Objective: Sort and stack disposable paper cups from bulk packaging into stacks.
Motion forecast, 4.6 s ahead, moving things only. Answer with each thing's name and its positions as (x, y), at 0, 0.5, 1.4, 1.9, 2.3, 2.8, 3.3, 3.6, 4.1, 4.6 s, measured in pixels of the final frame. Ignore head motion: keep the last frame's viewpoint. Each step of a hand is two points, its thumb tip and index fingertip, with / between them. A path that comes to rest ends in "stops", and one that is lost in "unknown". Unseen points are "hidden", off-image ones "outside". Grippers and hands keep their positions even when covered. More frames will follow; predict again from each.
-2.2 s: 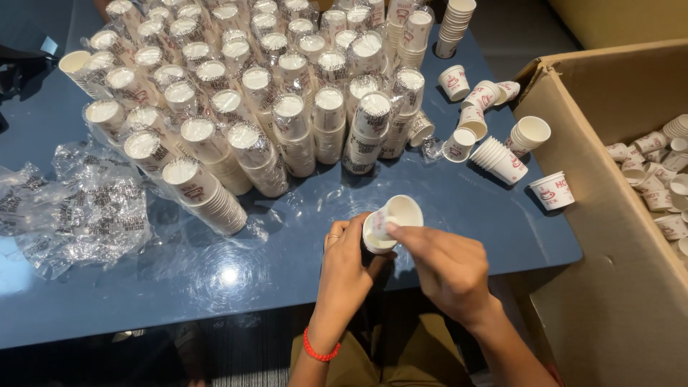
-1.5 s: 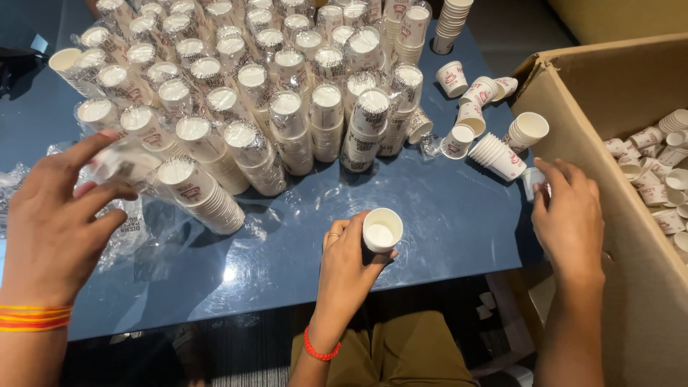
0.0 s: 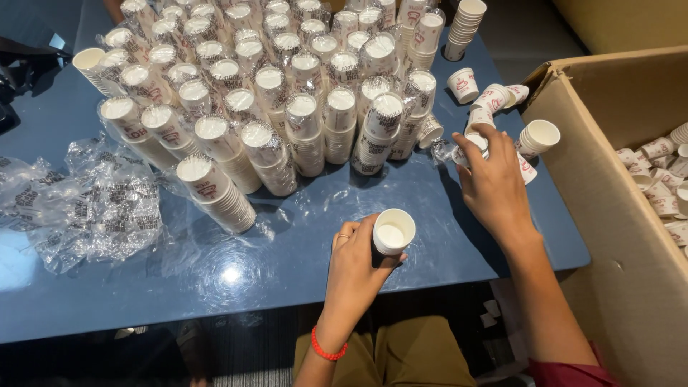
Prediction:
white paper cup with red print: (471, 148) (457, 193) (397, 220) hidden hidden hidden hidden hidden hidden hidden
medium stack of paper cups: (521, 168) (521, 168) (521, 168) (501, 160) (478, 174) (460, 189) (409, 221) hidden hidden hidden
short stack of paper cups: (537, 139) (537, 139) (537, 139) (537, 139) (537, 139) (537, 139) (537, 139) (537, 139) (532, 145) (513, 178)
right hand: (459, 170)/(454, 137) (449, 211)/(442, 182) (403, 242)/(401, 228) (495, 181)/(506, 150) (473, 189)/(493, 147) (447, 209)/(461, 165) (408, 250)/(417, 220) (404, 245)/(408, 216) (524, 156)/(531, 143) (521, 191)/(531, 180)

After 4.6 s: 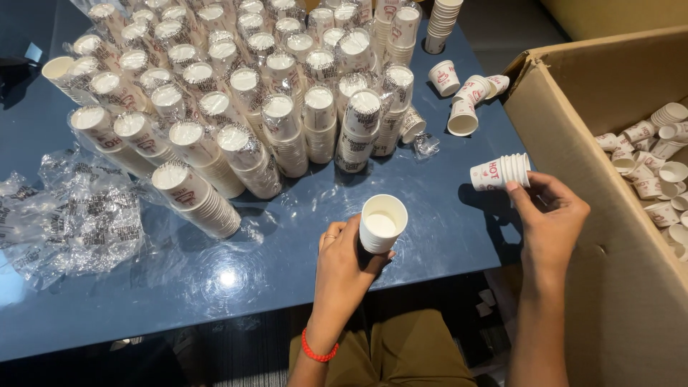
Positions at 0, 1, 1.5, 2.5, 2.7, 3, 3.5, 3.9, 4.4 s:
tall stack of paper cups: (382, 227) (381, 228) (386, 225) (382, 228) (379, 229) (386, 226) (390, 285) (426, 244) (404, 253)
short stack of paper cups: (501, 172) (383, 216) hidden hidden hidden hidden hidden hidden hidden
white paper cup with red print: hidden (459, 152) (459, 152) (403, 197) (381, 214) hidden hidden hidden hidden
left hand: (395, 254)/(371, 217) (395, 257)/(375, 222) (397, 257)/(372, 218) (394, 257)/(372, 217) (394, 257)/(373, 220) (391, 256)/(373, 218) (353, 266)/(347, 250) (226, 293)/(212, 284) (394, 259)/(380, 212)
right hand: (509, 184)/(519, 173) (402, 245)/(386, 228) (475, 143)/(473, 127) (430, 217)/(417, 200) (400, 241)/(378, 218) (415, 212)/(400, 188) (390, 331)/(372, 267) (484, 294)/(416, 222) (428, 253)/(407, 190)

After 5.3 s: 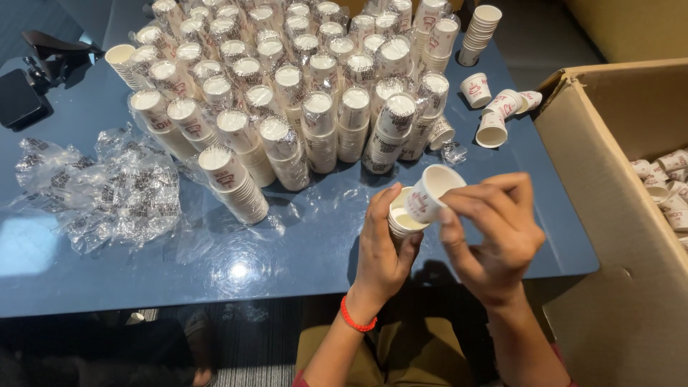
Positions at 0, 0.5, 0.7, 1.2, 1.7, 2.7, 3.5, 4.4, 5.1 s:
tall stack of paper cups: (404, 218) (402, 217) (403, 221) (406, 219) (408, 218) (449, 226) (445, 226) (479, 262) (431, 325)
few nested paper cups: (434, 192) (415, 209) (412, 203) (541, 137) (513, 176) stops
clear plastic sleeve: hidden hidden hidden hidden hidden (177, 181) (177, 181) (341, 215) (352, 223)
left hand: (419, 229)/(393, 186) (420, 231)/(385, 179) (419, 227)/(384, 179) (420, 236)/(391, 184) (419, 239)/(383, 187) (244, 271)/(252, 259) (208, 245)/(210, 227) (376, 272)/(382, 257) (391, 284)/(399, 266)
right hand: (436, 206)/(443, 199) (415, 239)/(408, 217) (412, 233)/(410, 216) (541, 148)/(551, 139) (527, 171)/(532, 162) (458, 238)/(452, 209) (450, 249)/(444, 210) (525, 287)/(488, 249) (451, 347)/(441, 335)

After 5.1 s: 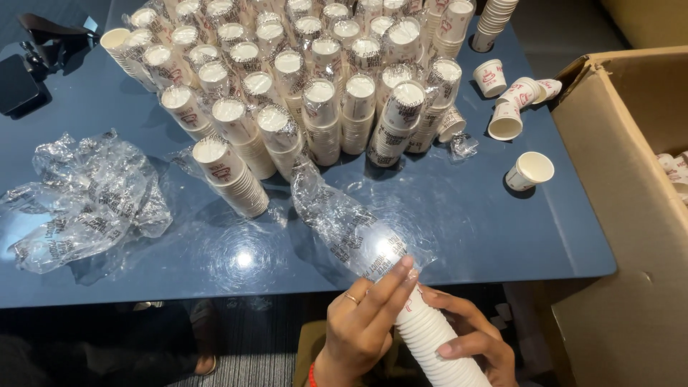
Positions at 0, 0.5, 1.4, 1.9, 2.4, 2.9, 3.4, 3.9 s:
tall stack of paper cups: (432, 335) (424, 321) (402, 258) (404, 249) (381, 248) (399, 235) (240, 224) (191, 176)
clear plastic sleeve: (349, 226) (372, 240) (409, 273) (406, 247) (381, 248) (399, 235) (240, 224) (191, 176)
plastic-wrapped stack of cups: (231, 177) (231, 177) (231, 177) (231, 177) (231, 177) (231, 177) (231, 177) (186, 137)
left hand: (390, 290)/(399, 273) (424, 316)/(441, 303) (418, 329)/(433, 332) (410, 277)/(394, 245) (399, 271)/(382, 248) (382, 301)/(319, 304) (279, 235)/(237, 209) (239, 181)/(177, 150)
right hand: (452, 360)/(442, 346) (419, 345)/(443, 318) (435, 285)/(442, 263) (426, 275)/(433, 254) (386, 275)/(400, 269) (424, 245)/(433, 234) (411, 256)/(425, 226) (398, 258)/(402, 238)

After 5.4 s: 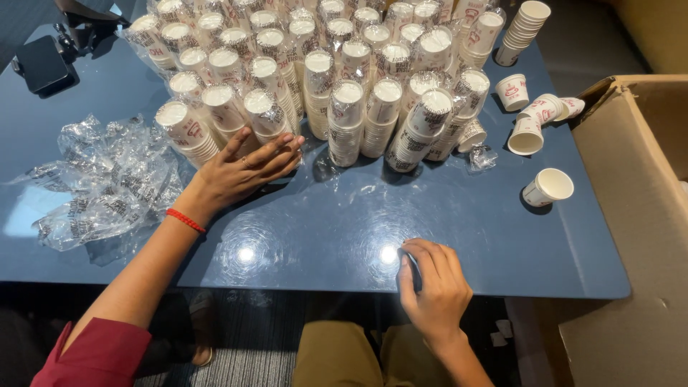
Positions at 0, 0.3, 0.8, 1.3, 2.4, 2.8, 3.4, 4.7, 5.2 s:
few nested paper cups: (547, 188) (547, 188) (547, 188) (547, 188) (547, 188) (492, 211) (414, 239) stops
clear plastic sleeve: hidden hidden (94, 210) (81, 201) (227, 210) stops
white paper cup with red print: (526, 135) (526, 135) (526, 135) (526, 135) (526, 135) (526, 135) (526, 135) (422, 234) hidden
left hand: (272, 169)/(303, 152) (268, 200)/(297, 186) (142, 230)/(143, 215) (139, 206)/(123, 184) (333, 262)/(340, 246) (411, 258)/(414, 201) (426, 260)/(425, 211) (427, 266)/(415, 218) (429, 266)/(417, 219)
right hand: (408, 256)/(405, 249) (407, 259)/(405, 252) (406, 261)/(402, 255) (406, 262)/(402, 256) (537, 222)/(542, 211) (488, 229)/(492, 211) (551, 173)/(534, 154) (439, 262)/(429, 244) (525, 142)/(531, 114)

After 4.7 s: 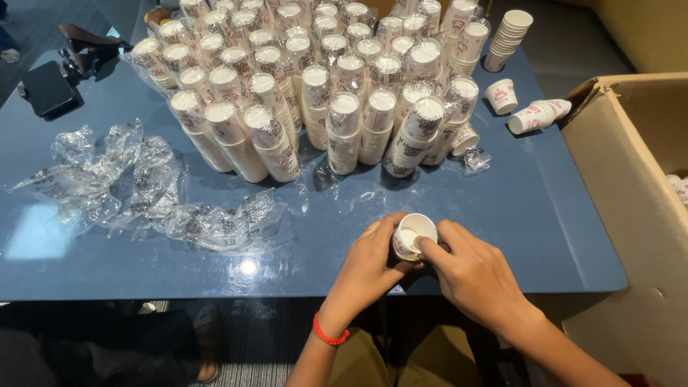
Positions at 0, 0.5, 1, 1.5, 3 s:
white paper cup with red print: (531, 117) (524, 117) (510, 116) (412, 230) hidden
white paper cup with red print: (501, 97) (501, 97) (501, 97) (501, 97) (414, 230)
right hand: (433, 258)/(422, 241) (506, 141)/(509, 114) (520, 121)/(526, 101) (432, 251)/(406, 227) (421, 256)/(412, 236)

